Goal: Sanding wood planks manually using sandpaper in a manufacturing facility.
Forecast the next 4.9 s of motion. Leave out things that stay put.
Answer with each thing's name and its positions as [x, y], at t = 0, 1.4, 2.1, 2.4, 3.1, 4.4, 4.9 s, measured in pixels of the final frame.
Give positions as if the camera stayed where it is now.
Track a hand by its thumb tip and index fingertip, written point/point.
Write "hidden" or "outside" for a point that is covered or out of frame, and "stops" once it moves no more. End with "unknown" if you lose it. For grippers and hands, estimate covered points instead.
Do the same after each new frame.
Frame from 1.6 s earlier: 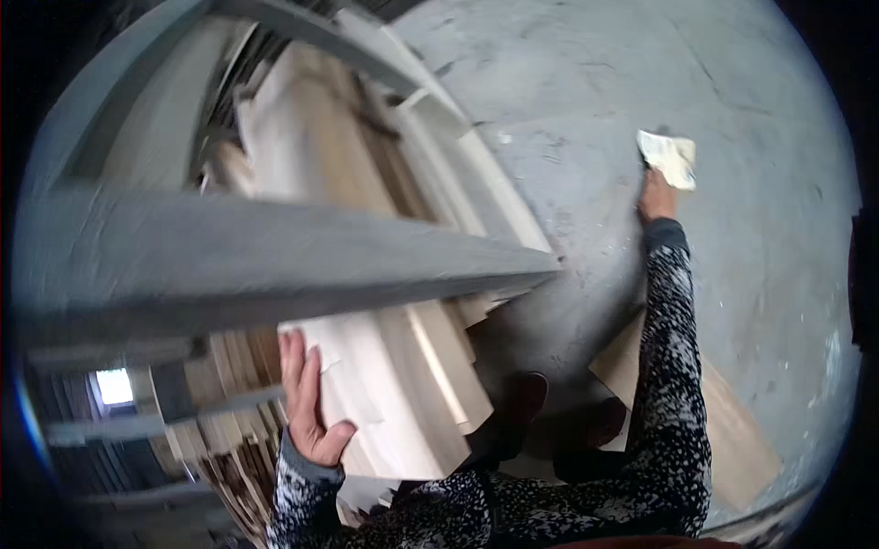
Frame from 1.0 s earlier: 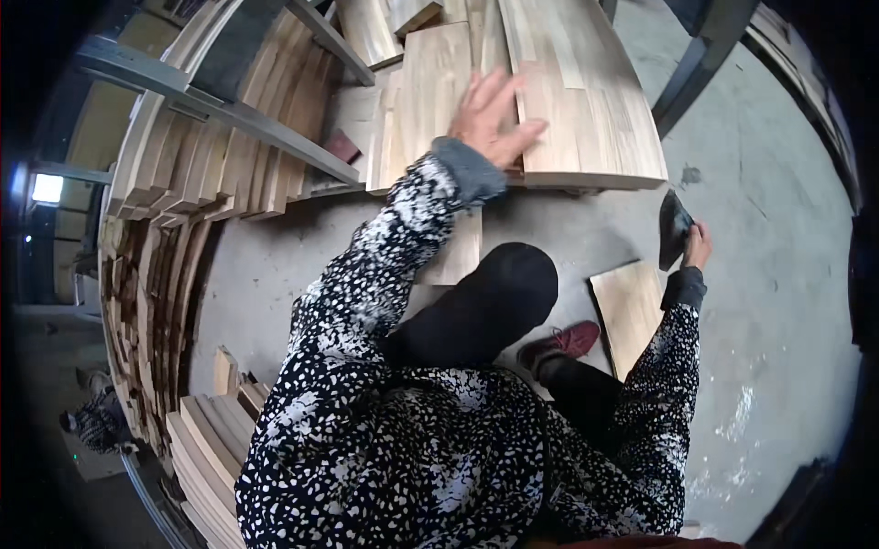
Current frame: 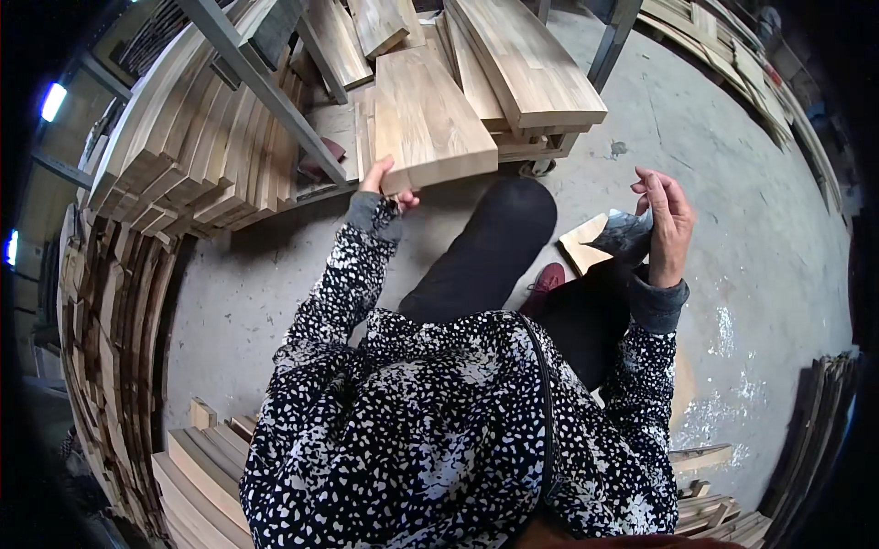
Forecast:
sandpaper sheet with printed backing: [621, 233] [415, 138] [397, 69] [398, 55] [415, 107] [623, 276] [613, 239]
wide light plank with swirling grain: [426, 117] [439, 166] [437, 191] stops
light finger-jointed plank: [380, 22] [380, 22] [375, 19] [375, 15] [385, 46] [391, 12] [391, 12]
long thick laminated plank: [529, 55] [529, 55] [529, 55] [529, 55] [529, 55] [564, 92] [548, 67]
left hand: [384, 154]/[403, 164] [418, 248]/[442, 250] [370, 115]/[365, 115] [368, 113]/[369, 113] [370, 120]/[381, 125] [542, 115]/[534, 119] [388, 62]/[389, 72]
right hand: [654, 180]/[640, 172] [410, 95]/[412, 103] [397, 41]/[416, 46] [398, 29]/[412, 38] [423, 70]/[430, 77] [650, 218]/[636, 226] [646, 181]/[621, 178]

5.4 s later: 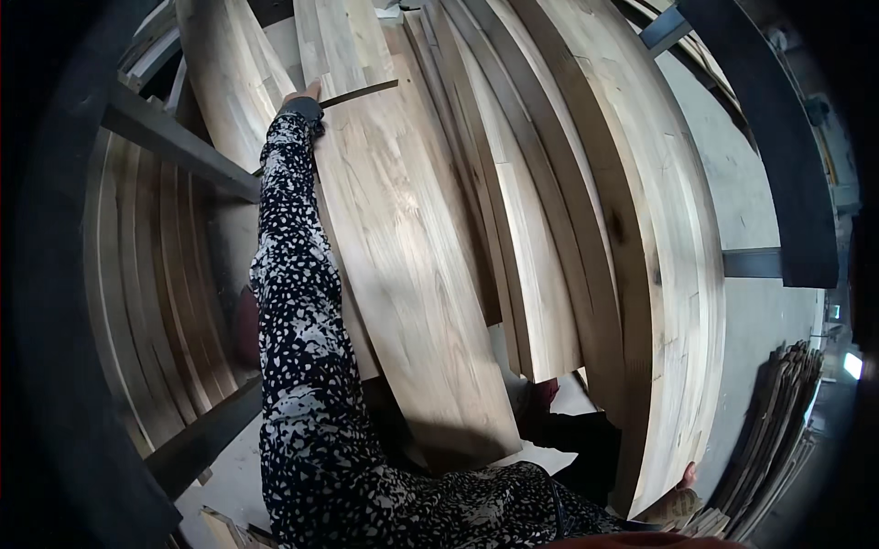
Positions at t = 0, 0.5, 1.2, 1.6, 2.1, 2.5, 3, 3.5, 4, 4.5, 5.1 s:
sandpaper sheet with printed backing: [669, 508] [671, 514] [584, 492] [516, 452] [523, 428] [499, 386] [512, 406] [495, 407] [506, 432] [500, 450] [518, 480]
wide light plank with swirling grain: [405, 268] [405, 268] [405, 268] [405, 268] [457, 232] [446, 202] [454, 233] [464, 246] [476, 283] stops
light finger-jointed plank: [343, 44] [340, 14] [395, 229] [415, 392] [403, 351] [389, 346] [405, 374] [417, 356] [442, 398] [451, 423] [429, 496]
long thick laminated plank: [659, 220] [669, 227] [700, 407] stops
left hand: [322, 82]/[303, 94] [305, 41]/[313, 59] [332, 260]/[354, 268] [395, 425]/[390, 404] [407, 382]/[399, 373] [402, 347]/[373, 342] [392, 400]/[380, 388] [395, 368]/[375, 352] [400, 376]/[394, 361] [415, 392]/[400, 376] [402, 460]/[401, 440]
right hand: [681, 416]/[667, 400] [674, 423]/[673, 443] [579, 455]/[561, 448] [491, 431]/[483, 432] [482, 415]/[472, 414] [485, 377]/[477, 367] [505, 363]/[495, 360] [495, 359]/[483, 368] [507, 388]/[489, 392] [491, 419]/[490, 420] [527, 458]/[533, 441]

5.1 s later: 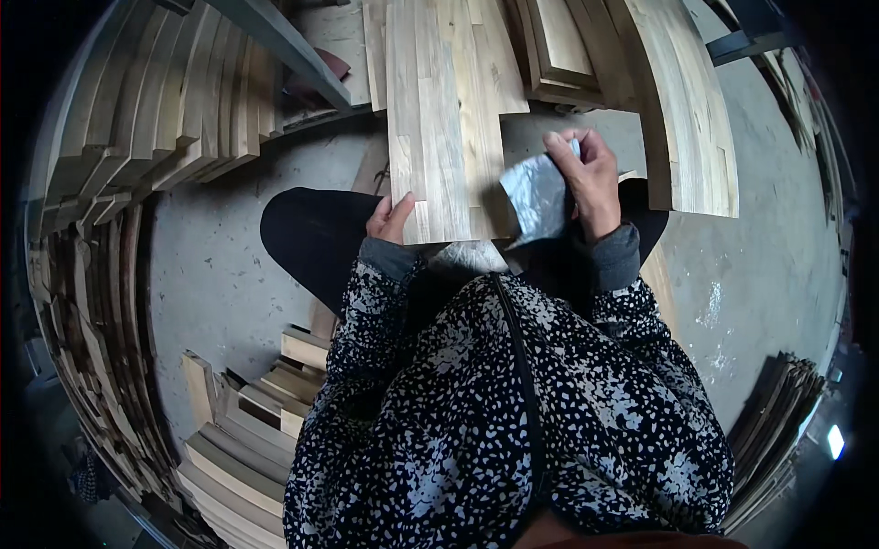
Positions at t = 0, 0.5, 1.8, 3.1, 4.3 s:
sandpaper sheet with printed backing: [536, 196] [475, 109] [416, 39] outside [484, 113]
light finger-jointed plank: [442, 103] [446, 93] [458, 83] [461, 85] [450, 142]
left hand: [409, 197]/[412, 189] [417, 182]/[420, 175] [393, 182]/[433, 180] [424, 188]/[423, 190] [381, 158]/[420, 163]
right hand: [545, 142]/[551, 141] [472, 147]/[465, 123] [444, 29]/[422, 9] [454, 2]/outside [513, 133]/[482, 104]

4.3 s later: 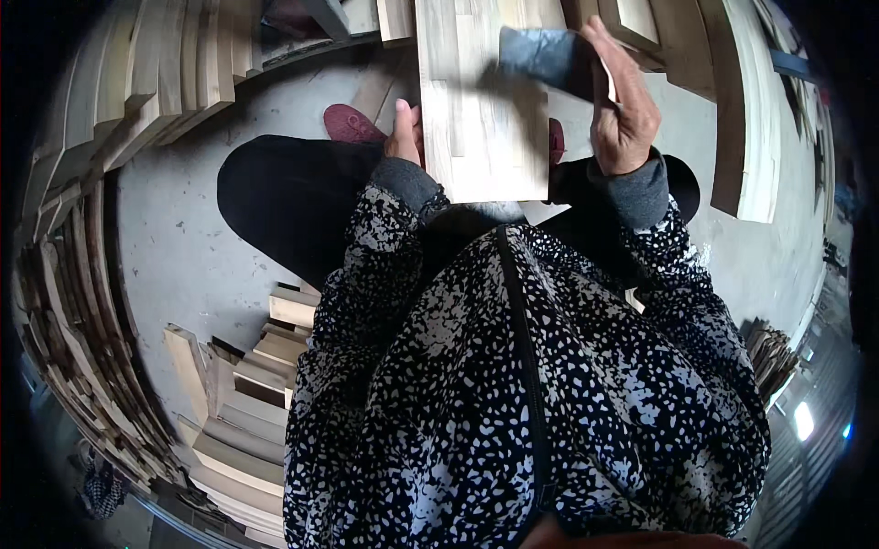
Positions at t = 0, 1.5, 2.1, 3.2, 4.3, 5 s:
sandpaper sheet with printed backing: [552, 62] [488, 70] [497, 100] outside outside [532, 157]
light finger-jointed plank: [481, 82] [477, 51] [474, 45] [473, 34] [474, 8] [474, 30]
left hand: [397, 97]/[438, 103] [409, 104]/[458, 108] [395, 111]/[452, 117] [400, 120]/[453, 124] [422, 121]/[441, 130] [443, 119]/[437, 109]
right hand: [579, 90]/[557, 53] [469, 117]/[444, 89] [507, 169]/[453, 148] [458, 4]/outside outside [557, 198]/[525, 164]

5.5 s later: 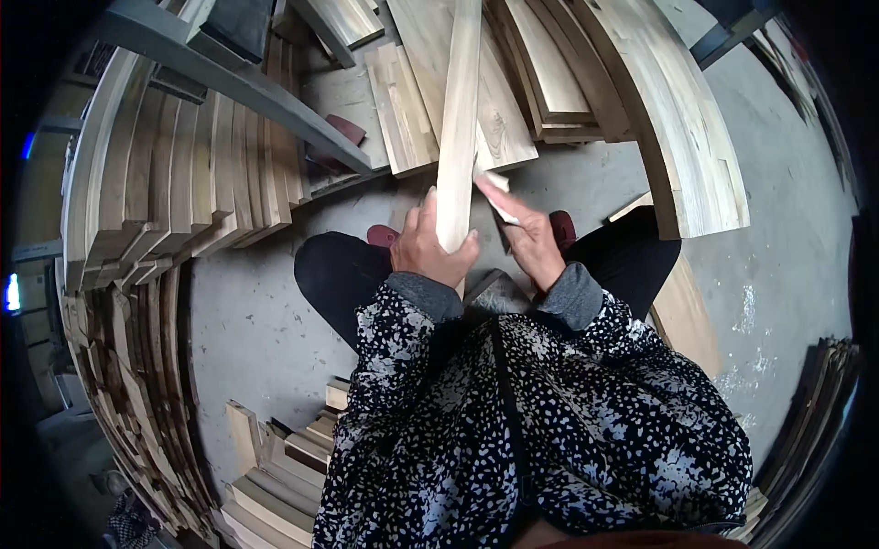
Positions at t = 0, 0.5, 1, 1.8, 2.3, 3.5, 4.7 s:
sandpaper sheet with printed backing: [492, 189] [478, 106] [479, 92] [480, 32] outside [512, 146] [487, 195]
light finger-jointed plank: [459, 110] [462, 168] [469, 160] [495, 142] [502, 145] [483, 156] [471, 93]
left hand: [459, 233]/[424, 187] [470, 298]/[417, 248] [470, 295]/[431, 251] [524, 343]/[478, 260] [496, 281]/[485, 261] [463, 219]/[471, 248] [452, 191]/[459, 202]
right hand: [499, 227]/[478, 183] [473, 147]/[433, 134] [484, 143]/[442, 132] [474, 44]/[447, 30] outside [530, 180]/[514, 155] [491, 224]/[462, 207]

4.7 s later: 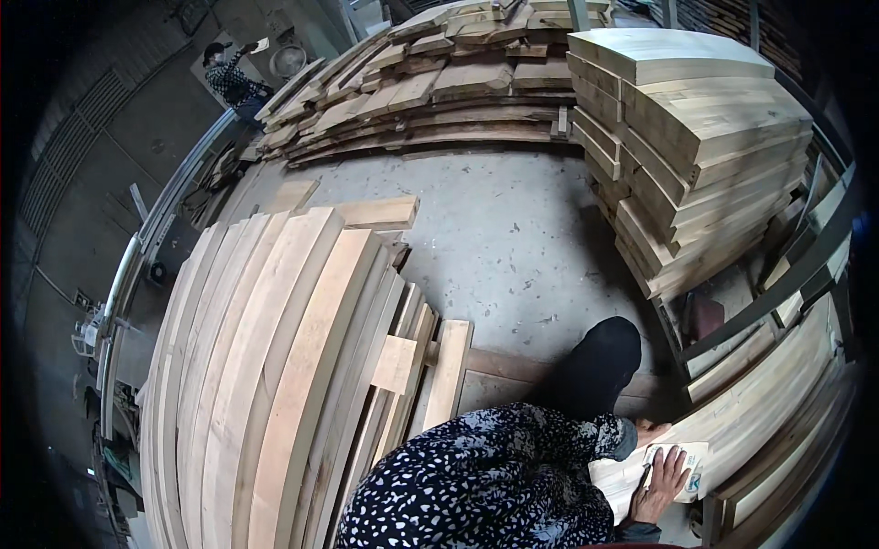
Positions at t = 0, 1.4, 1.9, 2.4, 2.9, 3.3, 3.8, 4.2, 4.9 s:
sandpaper sheet with printed backing: [676, 469] [732, 429] [711, 451] stops
left hand: [660, 426]/[646, 431] [672, 416]/[674, 426] [677, 435]/[651, 421] [674, 431]/[652, 425] [664, 425]/[652, 427] [667, 455]/[684, 430] [746, 167]/[760, 72] [618, 109]/[515, 12] [706, 402]/[714, 370]
right hand: [653, 477]/[665, 452] [719, 434]/[728, 409] [686, 455]/[697, 437] stops

